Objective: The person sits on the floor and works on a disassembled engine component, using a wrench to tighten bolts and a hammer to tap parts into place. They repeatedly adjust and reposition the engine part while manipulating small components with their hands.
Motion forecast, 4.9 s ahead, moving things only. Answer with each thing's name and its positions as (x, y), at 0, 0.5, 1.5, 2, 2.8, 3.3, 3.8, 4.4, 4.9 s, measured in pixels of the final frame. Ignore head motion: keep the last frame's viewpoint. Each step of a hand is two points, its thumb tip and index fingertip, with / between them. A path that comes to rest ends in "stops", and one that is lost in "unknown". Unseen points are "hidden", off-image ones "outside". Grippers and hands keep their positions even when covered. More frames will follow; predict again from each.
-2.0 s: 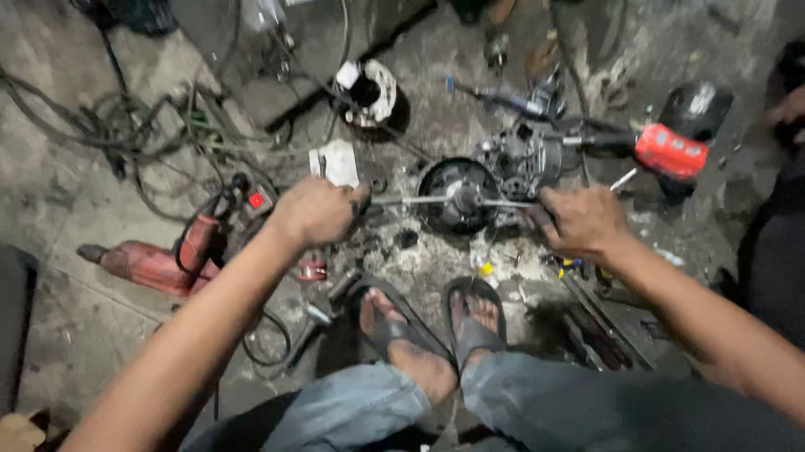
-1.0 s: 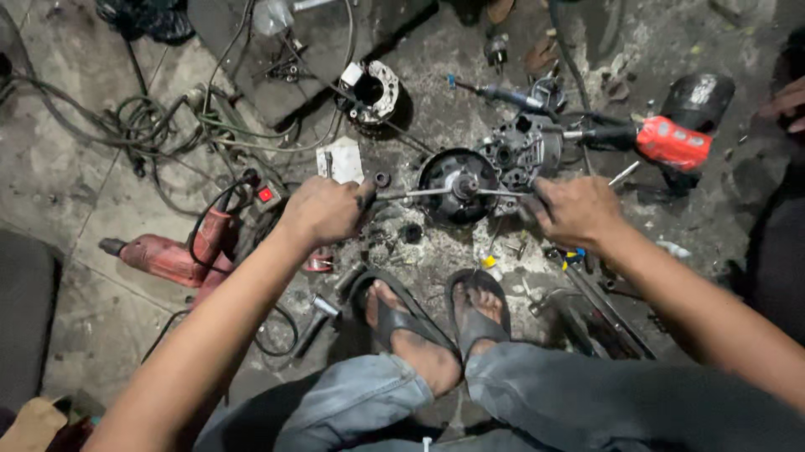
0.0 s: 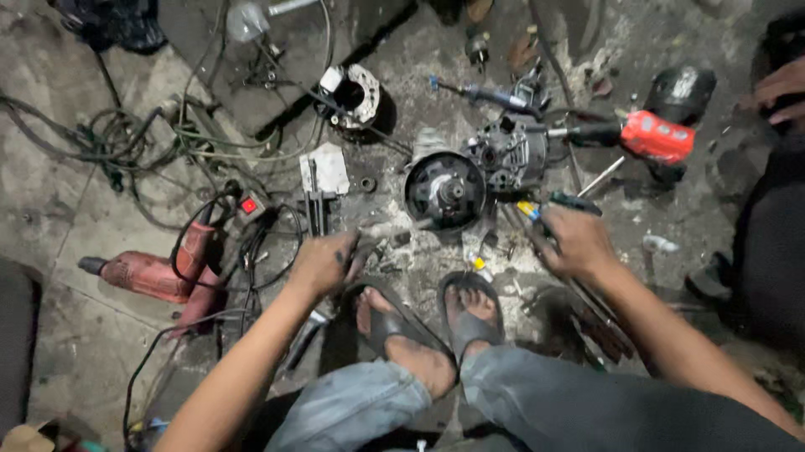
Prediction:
copper slip ring: (453, 191) (438, 182) (494, 287) (485, 273) (468, 263) (478, 277) (465, 265) (487, 256) (490, 143)
screwdriver with pale greenish handle: (362, 254) (360, 265) (347, 276) stops
screwdriver with dark red handle: (533, 239) (525, 278) stops
left hand: (362, 255)/(350, 244) (346, 283)/(329, 277) (480, 364)/(454, 301) (465, 326)/(455, 281) (461, 318)/(454, 287) (438, 307)/(460, 277) (468, 314)/(465, 290) (468, 356)/(471, 309) (409, 254)/(380, 236)
right hand: (525, 231)/(538, 220) (456, 220)/(452, 169) (511, 379)/(487, 368) (512, 349)/(490, 308) (538, 304)/(506, 250) (488, 335)/(466, 287) (488, 331)/(464, 284) (495, 268)/(490, 248) (501, 183)/(490, 139)

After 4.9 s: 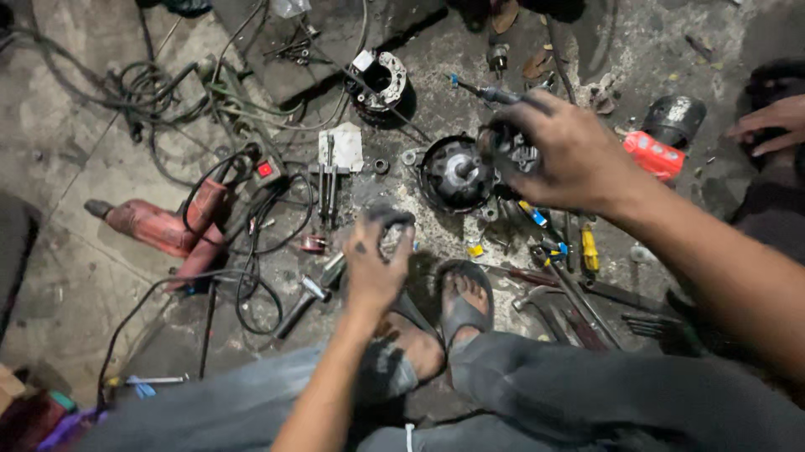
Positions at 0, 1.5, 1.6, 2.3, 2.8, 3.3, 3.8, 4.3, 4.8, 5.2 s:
copper slip ring: (501, 141) hidden hidden (472, 179) (467, 182) stops
left hand: (413, 235)/(386, 216) (424, 232)/(421, 220) (420, 233)/(417, 221) (427, 213)/(426, 200) (458, 207)/(450, 175) (448, 209)/(443, 174) (453, 230)/(430, 178) (452, 226)/(428, 180) (452, 225)/(445, 196) (453, 223)/(446, 197)
right hand: (511, 169)/(506, 127) (523, 224)/(511, 208) (524, 219)/(513, 200) (466, 209)/(474, 163) (474, 206)/(474, 169) (469, 212)/(470, 169) (462, 204)/(483, 178) (469, 207)/(486, 172) (478, 209)/(470, 168) (480, 208)/(463, 170)

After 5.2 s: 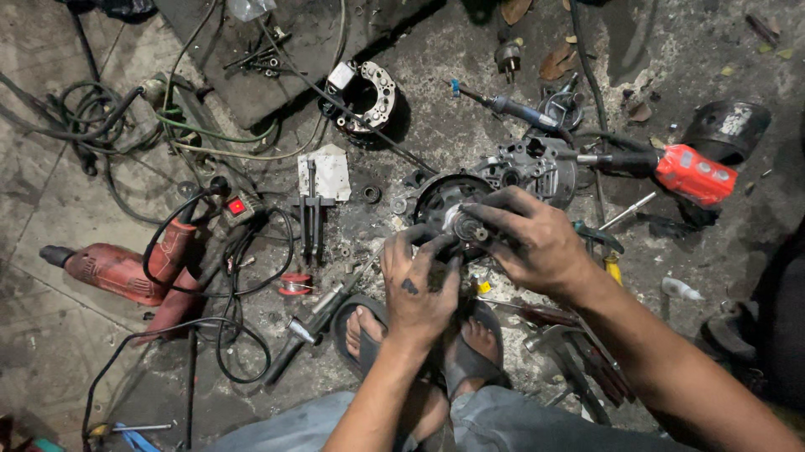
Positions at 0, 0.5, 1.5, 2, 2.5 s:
left hand: (455, 263)/(447, 236) (454, 258)/(427, 224) (449, 248)/(446, 204) (456, 260)/(415, 218) (459, 258)/(418, 213)
right hand: (487, 246)/(467, 206) (490, 256)/(493, 231) (508, 242)/(505, 222) (488, 256)/(494, 237) (488, 250)/(494, 232)

